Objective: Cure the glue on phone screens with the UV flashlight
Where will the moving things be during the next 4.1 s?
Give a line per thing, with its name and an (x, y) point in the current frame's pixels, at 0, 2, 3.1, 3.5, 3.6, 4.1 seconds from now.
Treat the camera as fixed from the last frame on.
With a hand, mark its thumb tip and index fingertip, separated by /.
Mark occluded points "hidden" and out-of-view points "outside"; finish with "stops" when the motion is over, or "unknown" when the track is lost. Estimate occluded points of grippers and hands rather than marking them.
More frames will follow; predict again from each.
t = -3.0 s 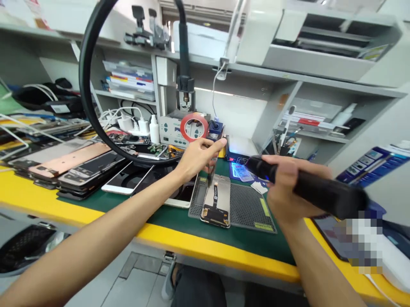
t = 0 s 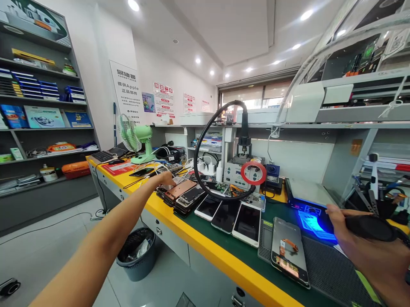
black UV flashlight: (365, 228) (357, 227) (366, 221) (373, 221) (379, 223) (375, 227)
phone screen with silver back: hidden hidden (295, 205) (301, 203) (304, 202) (300, 203)
left hand: (176, 185)/(173, 183) (162, 178)/(158, 178) (287, 225)/(290, 203) (293, 220)/(295, 200) (294, 219)/(299, 195) (292, 219)/(290, 192)
right hand: (327, 208)/(343, 219) (322, 210)/(336, 218) (339, 207)/(340, 215) (344, 205)/(344, 214) (349, 204)/(346, 214) (344, 206)/(344, 214)

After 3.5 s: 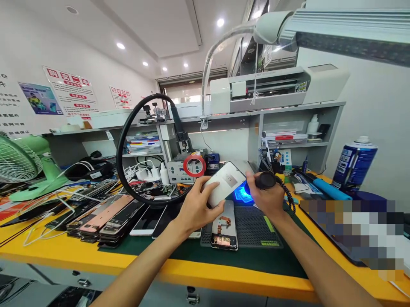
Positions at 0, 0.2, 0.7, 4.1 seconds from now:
phone screen with silver back: (224, 183) (225, 182) (223, 184) (214, 193)
left hand: (221, 201)/(219, 183) (222, 199)/(220, 177) (221, 199)/(214, 177) (203, 185)/(224, 185)

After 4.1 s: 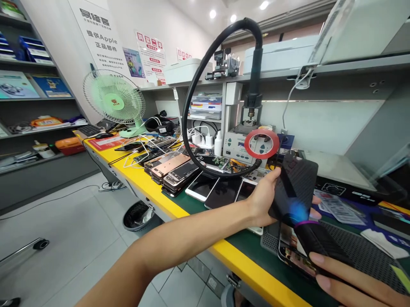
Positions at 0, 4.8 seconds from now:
left hand: (276, 172)/(321, 185) (283, 169)/(307, 179)

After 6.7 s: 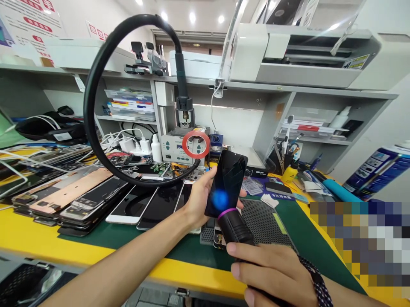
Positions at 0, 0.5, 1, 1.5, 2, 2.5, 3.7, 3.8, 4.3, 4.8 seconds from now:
black UV flashlight: (247, 247) (258, 235) (265, 229) (268, 226) (272, 225) (245, 243) (246, 245) (244, 248) (244, 248) (250, 242)
phone screen with silver back: (227, 184) (229, 188) (230, 189) (231, 191) (233, 193) (224, 183) stops
left hand: (216, 167)/(241, 186) (220, 169)/(237, 173) (222, 171)/(238, 174) (224, 174)/(244, 181) (226, 175)/(245, 185) (212, 165)/(240, 182) (209, 165)/(238, 184) (209, 165)/(239, 186) (209, 165)/(238, 183) (212, 165)/(238, 180)
right hand: (257, 292)/(237, 281) (249, 297)/(260, 280) (251, 287)/(264, 272) (253, 280)/(268, 265) (256, 280)/(267, 267) (259, 306)/(236, 280) (265, 303)/(237, 283) outside/(235, 284) (262, 305)/(235, 282) (260, 295)/(244, 286)

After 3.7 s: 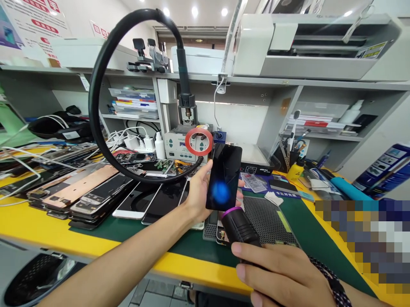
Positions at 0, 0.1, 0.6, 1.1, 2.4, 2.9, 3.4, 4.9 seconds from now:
black UV flashlight: (249, 241) (246, 245) (246, 245) (252, 239) (269, 236) (272, 231) hidden (360, 206)
phone screen with silver back: (224, 177) (224, 177) (224, 178) (227, 178) (230, 181) (232, 184) (229, 183) (222, 158)
left hand: (211, 161)/(241, 181) (211, 161)/(242, 183) (211, 162)/(241, 180) (214, 162)/(241, 177) (219, 165)/(242, 176) (222, 168)/(245, 180) (221, 165)/(245, 185) (226, 168)/(219, 164)
right hand: (267, 300)/(239, 278) (264, 304)/(237, 279) (264, 301)/(237, 278) (262, 291)/(246, 282) (257, 288)/(263, 279) (274, 285)/(275, 276) unknown

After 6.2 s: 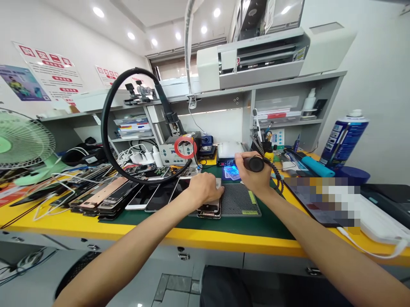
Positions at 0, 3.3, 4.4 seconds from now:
black UV flashlight: (254, 164) (236, 176) (252, 165)
black phone screen: hidden (118, 201) (209, 159)
left hand: (225, 187)/(210, 184) (97, 201)/(134, 196) (204, 152)/(218, 155)
right hand: (238, 156)/(240, 160) (218, 172)/(227, 178) (239, 157)/(238, 158)

